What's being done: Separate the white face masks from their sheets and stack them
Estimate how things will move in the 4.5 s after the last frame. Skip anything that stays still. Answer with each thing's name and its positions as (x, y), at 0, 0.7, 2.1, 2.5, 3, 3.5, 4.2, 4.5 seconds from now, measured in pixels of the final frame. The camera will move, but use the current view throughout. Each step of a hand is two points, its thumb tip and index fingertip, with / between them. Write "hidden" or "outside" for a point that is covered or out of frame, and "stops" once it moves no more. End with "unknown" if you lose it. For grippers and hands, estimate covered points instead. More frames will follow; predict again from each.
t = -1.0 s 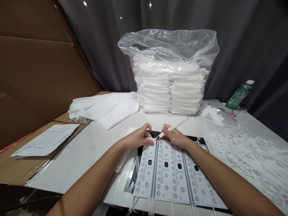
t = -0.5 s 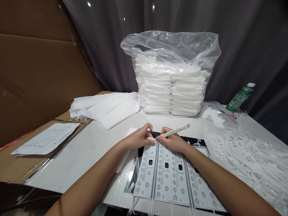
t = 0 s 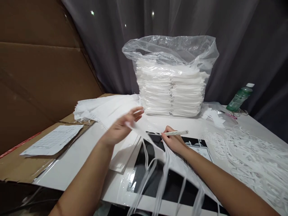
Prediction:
white craft knife: (175, 133) (176, 131) (183, 127) (183, 126) (179, 133) (178, 134) (183, 129) (186, 124)
white die-cut mask sheet frame: (176, 168) (185, 176) (175, 166) (175, 166) (173, 163) (172, 160) (169, 163) (167, 160)
white perforated mask piece: (145, 137) (122, 150) (130, 149) (130, 149) (130, 149) (130, 149) hidden hidden
white perforated mask piece: (176, 163) (167, 169) (154, 161) (154, 161) (155, 153) (144, 147) (127, 139) (127, 139)
white perforated mask piece: (182, 173) (182, 173) (182, 173) (182, 173) (167, 156) (166, 148) (162, 159) (159, 158)
white perforated mask piece: (199, 180) (199, 180) (199, 180) (199, 180) (181, 161) (182, 161) (180, 162) (175, 159)
white perforated mask piece: hidden hidden (198, 166) (198, 166) (195, 168) (193, 171) (194, 166) (189, 160)
left hand: (132, 127)/(133, 128) (126, 131)/(129, 127) (163, 141)/(161, 140) (163, 140)/(160, 141) (163, 142)/(162, 140) unknown
right hand: (162, 133)/(166, 136) (161, 134)/(166, 137) (167, 129)/(173, 133) (166, 131)/(173, 134) (168, 129)/(171, 133) (167, 130)/(173, 134) (166, 126)/(169, 132) (170, 125)/(173, 131)

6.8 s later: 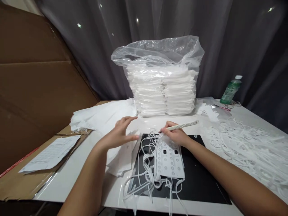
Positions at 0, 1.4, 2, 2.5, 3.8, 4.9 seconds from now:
white craft knife: (178, 127) (180, 128) (180, 127) (183, 124) (183, 121) (181, 132)
white die-cut mask sheet frame: (158, 163) (156, 164) (153, 165) (153, 156) (155, 165) (154, 165)
white perforated mask piece: (164, 157) (157, 152) (151, 149) hidden (134, 152) (134, 152)
white perforated mask piece: (177, 157) (169, 152) (163, 149) (169, 145) (157, 142) (157, 146)
left hand: (141, 137)/(140, 119) (161, 134)/(161, 136) (160, 137)/(160, 137) unknown
right hand: (161, 129)/(167, 132) (163, 128)/(170, 131) (166, 126)/(173, 130) (169, 124)/(176, 128) (165, 123)/(171, 127) (161, 130)/(166, 134)

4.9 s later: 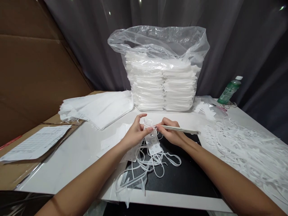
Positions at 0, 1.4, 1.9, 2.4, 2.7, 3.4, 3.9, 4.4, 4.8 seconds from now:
white craft knife: (178, 129) hidden hidden outside (193, 112) (189, 114) (168, 172) (231, 155) (280, 143)
white die-cut mask sheet frame: (148, 161) hidden hidden (207, 158) (186, 165) (179, 166) (175, 177) hidden hidden
white perforated mask piece: (153, 142) (133, 150) (137, 151) (138, 153) (140, 153) (131, 144) (118, 146) hidden hidden
stack of white mask pieces: (116, 143) (116, 143) (116, 143) (116, 143) (116, 143) (116, 143) (114, 150) (115, 140) (115, 140)
pile of white trimmings: (248, 153) (248, 153) (248, 153) (248, 153) (248, 153) (248, 153) (248, 153) (248, 153) (274, 164)
left hand: (155, 127)/(147, 116) (142, 140)/(145, 131) (148, 138)/(150, 135) (147, 149)/(141, 144) (149, 151)/(144, 147) (139, 141)/(133, 144) (124, 139)/(116, 131) (154, 164)/(147, 142) (225, 158)/(213, 139)

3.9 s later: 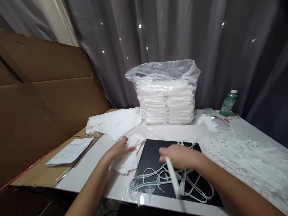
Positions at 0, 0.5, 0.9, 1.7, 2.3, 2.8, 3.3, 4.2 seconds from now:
white craft knife: (172, 174) (228, 161) (277, 149) (208, 195) (217, 168) (257, 180) (248, 163) (249, 164)
stack of white mask pieces: (129, 155) (130, 147) stops
pile of white trimmings: (248, 163) (248, 163) (269, 169) outside outside outside outside (279, 163)
left hand: (136, 147)/(130, 141) (161, 169)/(155, 150) (225, 165)/(214, 147) (209, 136)/(202, 127) (218, 138)/(213, 130) (199, 129)/(195, 123) unknown

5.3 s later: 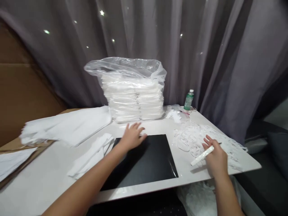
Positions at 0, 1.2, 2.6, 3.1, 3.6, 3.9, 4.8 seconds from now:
white craft knife: (204, 155) (188, 120) hidden outside (249, 135) (203, 136) (145, 135)
stack of white mask pieces: (91, 156) (100, 149) (109, 147) (109, 147) (109, 147) (109, 147) (104, 158)
pile of white trimmings: (205, 143) (205, 143) (204, 136) (202, 145) stops
left hand: (144, 135)/(143, 132) (117, 150)/(114, 129) (212, 151)/(210, 148) (224, 143)/(222, 140) (178, 143)/(180, 142) (166, 134)/(166, 122) (115, 154)/(104, 157)
right hand: (203, 143)/(208, 147) (176, 109)/(173, 117) unknown

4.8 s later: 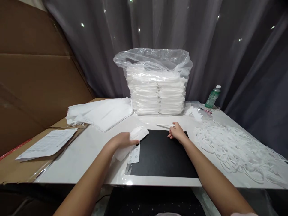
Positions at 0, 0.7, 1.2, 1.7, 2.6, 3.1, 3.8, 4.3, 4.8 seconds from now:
white craft knife: (166, 127) (169, 119) stops
stack of white mask pieces: (132, 143) (156, 135) (158, 130) (157, 128) (159, 126) (158, 123) (158, 123) stops
left hand: (139, 140)/(129, 141) (151, 145)/(155, 127) (150, 140)/(156, 131) (149, 143)/(151, 134) (153, 135)/(154, 127) (153, 132)/(155, 123) (154, 134)/(155, 124) (155, 133)/(154, 125) (154, 133)/(153, 126)
right hand: (169, 128)/(169, 123) (164, 137)/(161, 126) (166, 134)/(166, 133) (167, 136)/(169, 139) (166, 137)/(165, 127) (167, 133)/(166, 123) (164, 135)/(167, 120) (163, 135)/(164, 122) (164, 134)/(161, 126)

